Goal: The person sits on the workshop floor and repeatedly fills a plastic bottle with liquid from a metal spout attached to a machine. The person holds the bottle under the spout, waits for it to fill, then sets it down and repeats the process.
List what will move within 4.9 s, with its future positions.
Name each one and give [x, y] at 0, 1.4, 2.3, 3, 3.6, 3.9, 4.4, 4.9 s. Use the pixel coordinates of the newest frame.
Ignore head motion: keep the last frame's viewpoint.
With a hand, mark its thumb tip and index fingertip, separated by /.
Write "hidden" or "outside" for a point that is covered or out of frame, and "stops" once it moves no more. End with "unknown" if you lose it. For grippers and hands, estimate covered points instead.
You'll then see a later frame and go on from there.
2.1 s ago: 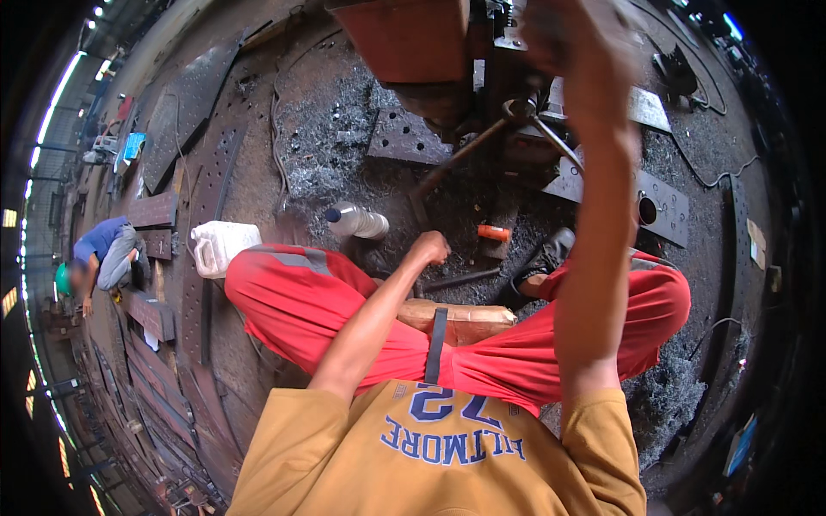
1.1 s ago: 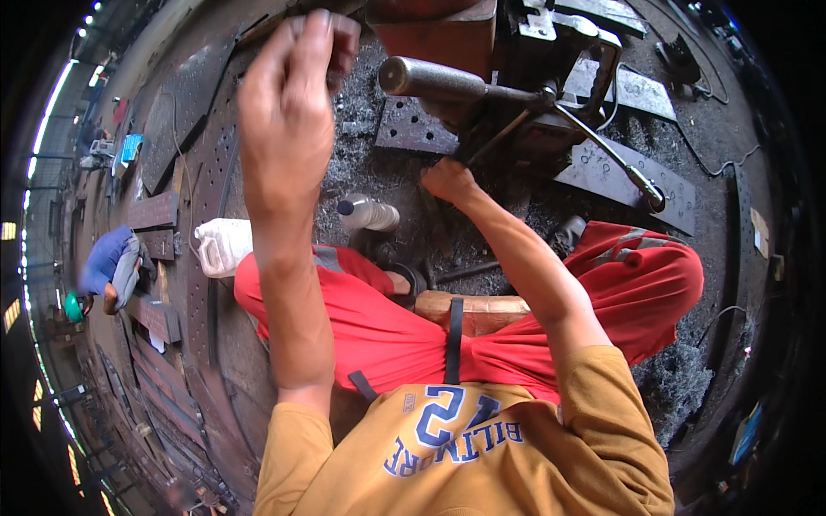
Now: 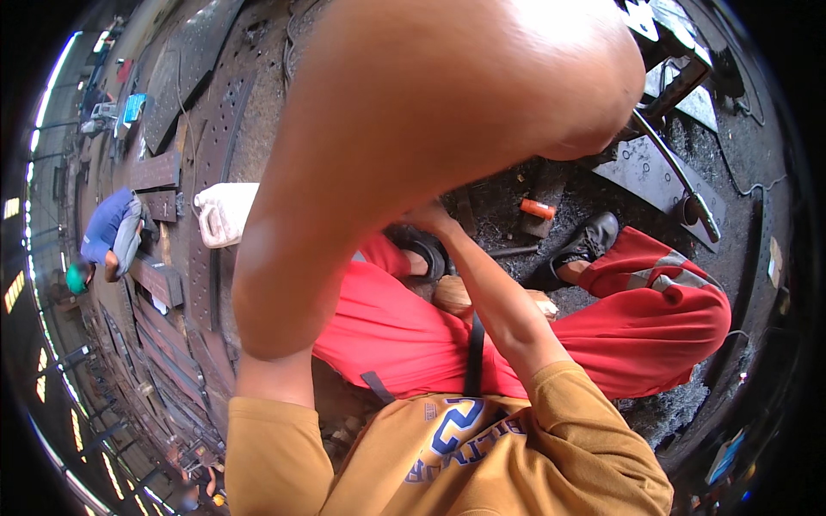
three-spoke metal feed handle: [632, 114] [586, 115] [607, 111] [608, 101] [597, 102] [600, 103] [609, 110] [597, 99]
left hand: [584, 126]/[527, 96] [545, 114]/[481, 90] [580, 95]/[521, 71] [579, 97]/[517, 73] [575, 99]/[514, 78] [573, 102]/[513, 81] [573, 107]/[513, 85] [570, 113]/[508, 90]
right hand: [394, 219]/[402, 169] [497, 182]/[501, 196] [514, 181]/[516, 193] stops

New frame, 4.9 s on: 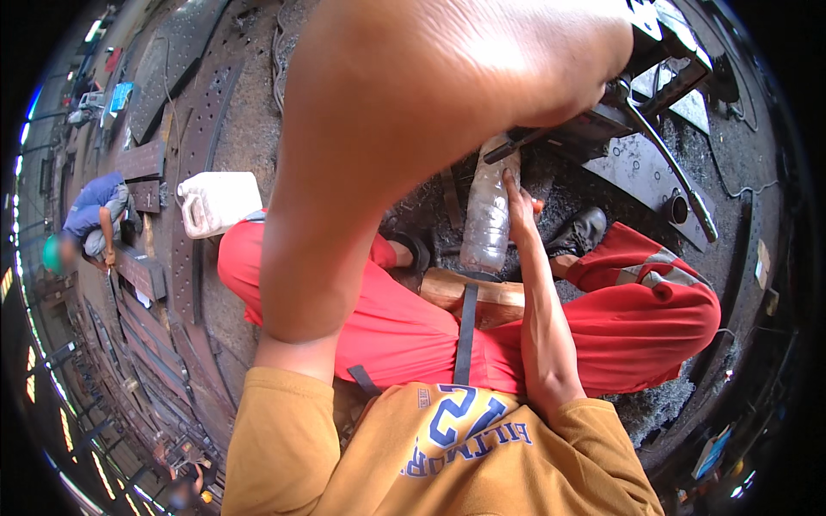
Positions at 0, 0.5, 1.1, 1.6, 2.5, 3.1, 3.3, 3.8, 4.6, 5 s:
three-spoke metal feed handle: [618, 93] [623, 95] [621, 93] [620, 92] [640, 96] hidden hidden hidden hidden hidden
left hand: [590, 104]/[523, 75] [589, 96]/[519, 68] [595, 73]/[519, 49] [597, 73]/[520, 50] [600, 100]/[517, 73] unknown

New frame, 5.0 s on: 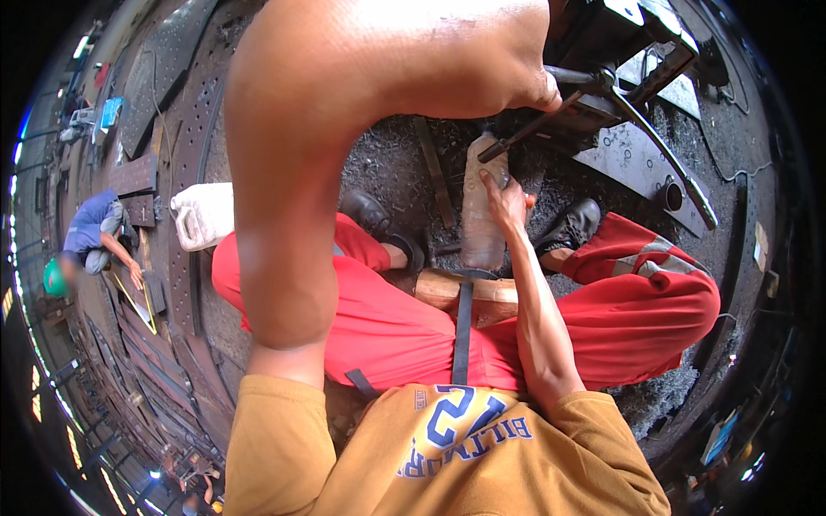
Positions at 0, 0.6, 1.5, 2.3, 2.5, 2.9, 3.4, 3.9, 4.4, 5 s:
clear plastic bottle with blue cap: [483, 203] [479, 201] [445, 210] [399, 207] [422, 204] [424, 209] [443, 190] stops
three-spoke metal feed handle: hidden hidden [594, 76] [608, 79] [624, 85] [621, 84] [611, 81] [612, 83] [614, 85] [604, 84]
right hand: [482, 171]/[503, 176] [480, 172]/[504, 174] [458, 185]/[443, 190] [393, 207]/[421, 162] [421, 185]/[413, 184] [430, 183]/[415, 192] [464, 164]/[443, 169] [466, 166]/[450, 170] stops

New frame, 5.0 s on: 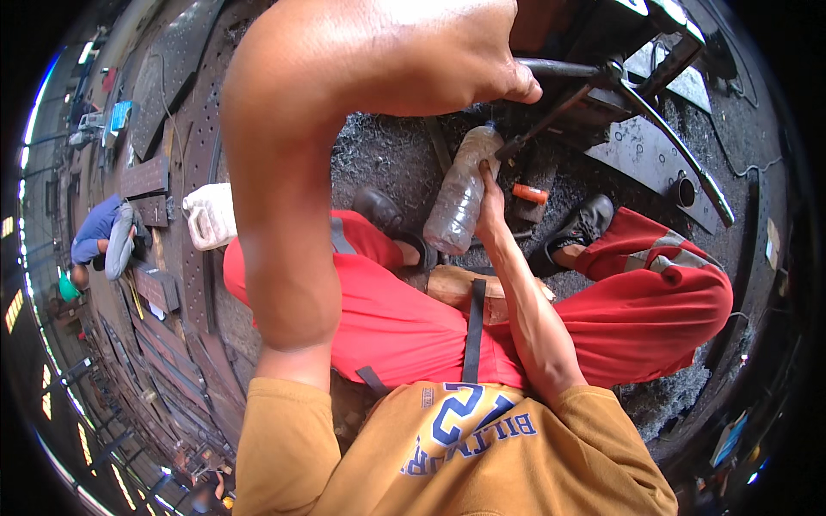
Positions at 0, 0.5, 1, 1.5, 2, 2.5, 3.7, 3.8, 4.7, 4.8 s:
three-spoke metal feed handle: [609, 74] [605, 72] [601, 71] [597, 70] [598, 72] [595, 71] [585, 71] stops
left hand: [546, 76]/[470, 74] [535, 79]/[459, 82] [535, 75]/[460, 78] [535, 81]/[457, 82] [534, 79]/[457, 83] [540, 78]/[461, 79] [533, 76]/[461, 76] [533, 78]/[461, 76] [529, 78]/[452, 82] [530, 79]/[453, 83]

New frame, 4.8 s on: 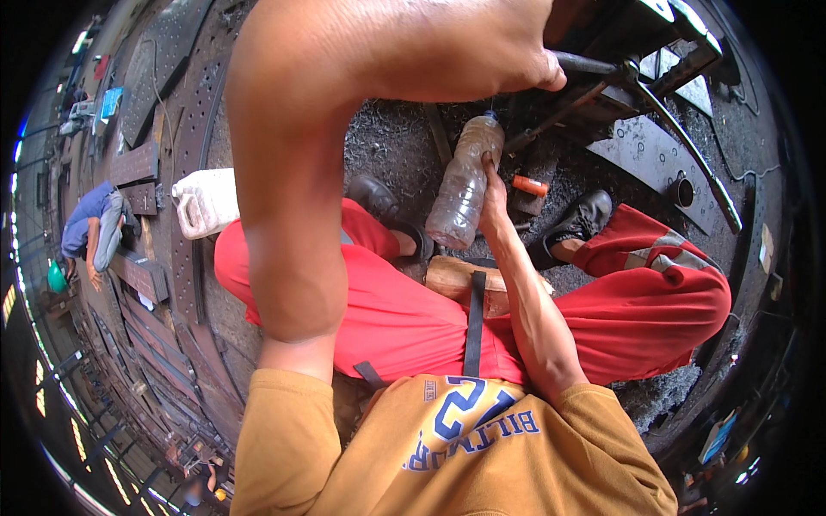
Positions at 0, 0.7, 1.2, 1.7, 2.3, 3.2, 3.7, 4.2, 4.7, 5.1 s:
clear plastic bottle with blue cap: [465, 182] [465, 181] [466, 182] [465, 181] [464, 182] [465, 189] [467, 182] [429, 168] [380, 166] [392, 171]
right hand: [489, 153]/[469, 160] [489, 154]/[468, 160] [490, 154]/[467, 160] [489, 155]/[468, 161] [489, 153]/[468, 160] [488, 160]/[468, 169] [490, 155]/[469, 162] [423, 164]/[447, 144] [384, 187]/[389, 150] [525, 174]/[523, 159]

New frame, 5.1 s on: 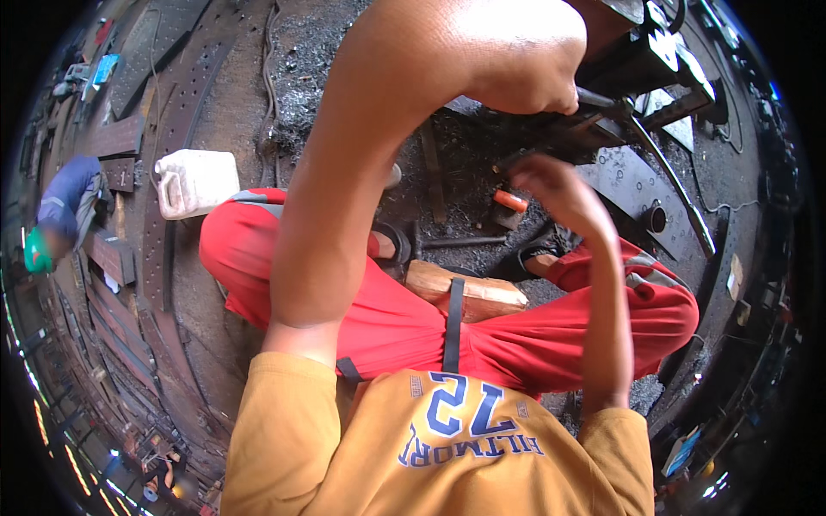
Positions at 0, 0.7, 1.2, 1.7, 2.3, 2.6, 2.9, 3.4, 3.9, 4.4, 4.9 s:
left hand: [571, 89]/[519, 65] [570, 85]/[524, 74] [560, 89]/[510, 70] [565, 88]/[512, 69] [564, 91]/[512, 83] [561, 89]/[511, 74] [565, 88]/[513, 76] [568, 90]/[516, 75] [573, 104]/[562, 94] [556, 99]/[545, 96] [556, 101]/[538, 97]
right hand: [513, 187]/[510, 174] [736, 215]/[721, 196] [750, 223]/[733, 216] [750, 223]/[734, 220] [751, 224]/[735, 228] [752, 222]/[736, 227] [752, 222]/[736, 228] [753, 224]/[737, 236] [729, 224]/[735, 215] [739, 224]/[739, 199] [735, 216]/[739, 197]

